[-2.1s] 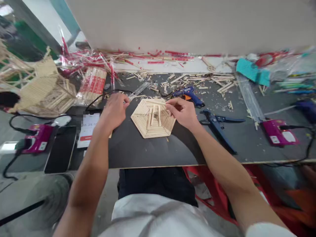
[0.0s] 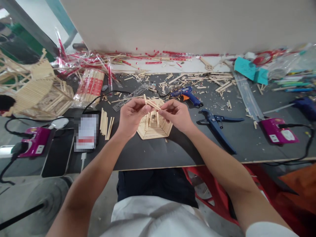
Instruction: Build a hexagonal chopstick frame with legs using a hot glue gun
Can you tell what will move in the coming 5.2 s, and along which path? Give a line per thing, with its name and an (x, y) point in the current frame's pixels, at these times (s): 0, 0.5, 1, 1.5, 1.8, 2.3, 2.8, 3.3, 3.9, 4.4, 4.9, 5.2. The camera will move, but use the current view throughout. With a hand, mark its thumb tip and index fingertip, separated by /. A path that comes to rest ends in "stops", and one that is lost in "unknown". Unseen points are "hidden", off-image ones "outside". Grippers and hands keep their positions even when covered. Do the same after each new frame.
blue hot glue gun: (188, 94) (188, 94) (185, 93) (187, 87) (173, 95) (167, 100) (165, 102) (165, 101) (166, 100) (166, 98) (167, 96) (167, 95)
pair of short wooden sticks: (152, 105) (152, 106) (145, 106) (144, 107) (145, 108) stops
right hand: (156, 115)/(163, 110) (154, 117)/(160, 117) (183, 100)/(188, 94) (184, 98)/(191, 89) (174, 104)/(177, 100) (172, 108)/(170, 102) (171, 109)/(168, 104) (172, 108)/(167, 103) (172, 106)/(168, 101) (172, 105)/(168, 100) (173, 104)/(168, 97) (173, 103)/(168, 96)

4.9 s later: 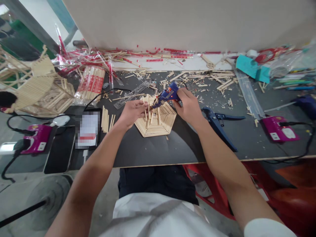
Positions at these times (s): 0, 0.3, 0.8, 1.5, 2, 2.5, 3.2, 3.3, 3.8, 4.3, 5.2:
blue hot glue gun: (169, 93) (169, 93) (170, 90) (171, 88) (171, 87) (172, 86) (182, 90) (182, 91) (184, 94) stops
right hand: (175, 101)/(169, 95) (175, 101)/(170, 93) (175, 99)/(171, 90) (175, 97)/(172, 89) (175, 97)/(172, 88) (175, 96)/(173, 85) (177, 95)/(189, 83) (174, 95)/(187, 80) (144, 124)/(136, 96) (147, 120)/(135, 98) (151, 121)/(144, 91)

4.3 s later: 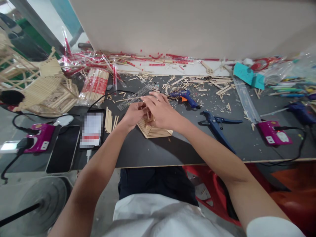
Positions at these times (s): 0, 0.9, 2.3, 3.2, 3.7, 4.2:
pair of short wooden sticks: (149, 115) (153, 109) (153, 107) (162, 106) (164, 104) (163, 101)
left hand: (156, 107)/(151, 108) (156, 108)/(152, 107) (156, 108)/(153, 105) (159, 113)/(160, 112) (159, 112)/(160, 112) (160, 108)/(153, 104)
right hand: (150, 121)/(139, 100) (153, 122)/(147, 94) (155, 122)/(151, 105) (163, 107)/(163, 108) (166, 101)/(165, 102) (168, 100)/(167, 99)

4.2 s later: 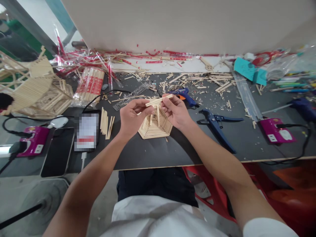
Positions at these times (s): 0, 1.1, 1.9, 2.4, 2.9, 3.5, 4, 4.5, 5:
pair of short wooden sticks: (159, 101) (142, 105) (145, 107) (159, 102) (159, 108) (154, 116) stops
left hand: (156, 108)/(148, 104) (149, 103)/(148, 104) (152, 106)/(149, 102) (152, 108)/(151, 107) (152, 117)/(151, 120) (140, 107)/(145, 109) (121, 114)/(119, 116) unknown
right hand: (163, 99)/(164, 99) (151, 112)/(151, 112) (151, 114)/(149, 118) (160, 102)/(162, 99) (157, 106)/(157, 106) (156, 105)/(158, 111) (162, 102)/(164, 107) (161, 104)/(163, 109) (160, 104)/(162, 109)

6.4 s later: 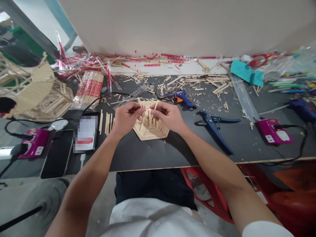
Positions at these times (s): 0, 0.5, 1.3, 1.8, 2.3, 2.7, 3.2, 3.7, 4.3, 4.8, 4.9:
blue hot glue gun: (182, 97) (182, 97) (182, 97) (182, 97) (182, 97) (182, 97) (179, 96) (180, 93) (167, 97) (165, 100) (165, 99)
short wooden stick: (143, 109) (146, 110) (145, 111) (145, 111) (148, 119) (146, 118) (146, 114) stops
left hand: (145, 110)/(143, 112) (148, 113)/(146, 116) (149, 111)/(147, 111) (148, 110)/(144, 98) (150, 111)/(142, 101) (153, 129)/(148, 98) (154, 127)/(144, 100) (152, 124)/(142, 98) stops
right hand: (149, 112)/(150, 110) (150, 113)/(149, 112) (153, 112)/(152, 100) (158, 109)/(157, 104) (145, 118)/(152, 124) (146, 119)/(152, 124) (173, 98)/(176, 95) (178, 100)/(184, 95) (168, 105)/(174, 103) stops

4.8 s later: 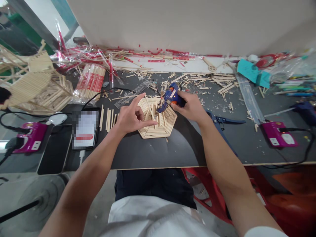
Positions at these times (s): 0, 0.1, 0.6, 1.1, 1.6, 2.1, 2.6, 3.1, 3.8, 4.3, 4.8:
blue hot glue gun: (170, 97) (171, 96) (171, 94) (171, 92) (175, 88) (173, 90) (172, 89) (173, 88) (174, 87) (174, 87) (180, 84)
short wooden stick: (150, 111) (150, 111) (150, 111) (151, 109) (150, 99) (151, 99) (151, 100) (152, 101) (153, 102) stops
left hand: (156, 122)/(146, 94) (157, 122)/(146, 94) (157, 122)/(147, 94) (157, 120)/(147, 93) (158, 111)/(144, 88) (157, 110)/(145, 87) (158, 112)/(146, 87) (159, 112)/(148, 89) (159, 114)/(149, 90) stops
right hand: (170, 104)/(178, 104) (170, 104)/(177, 103) (171, 102)/(174, 101) (171, 100)/(174, 98) (172, 99)/(179, 97) (173, 99)/(177, 98) (171, 97)/(177, 98) (172, 96)/(176, 97) (173, 95)/(176, 96) (173, 94)/(176, 94) (174, 94)/(181, 94)

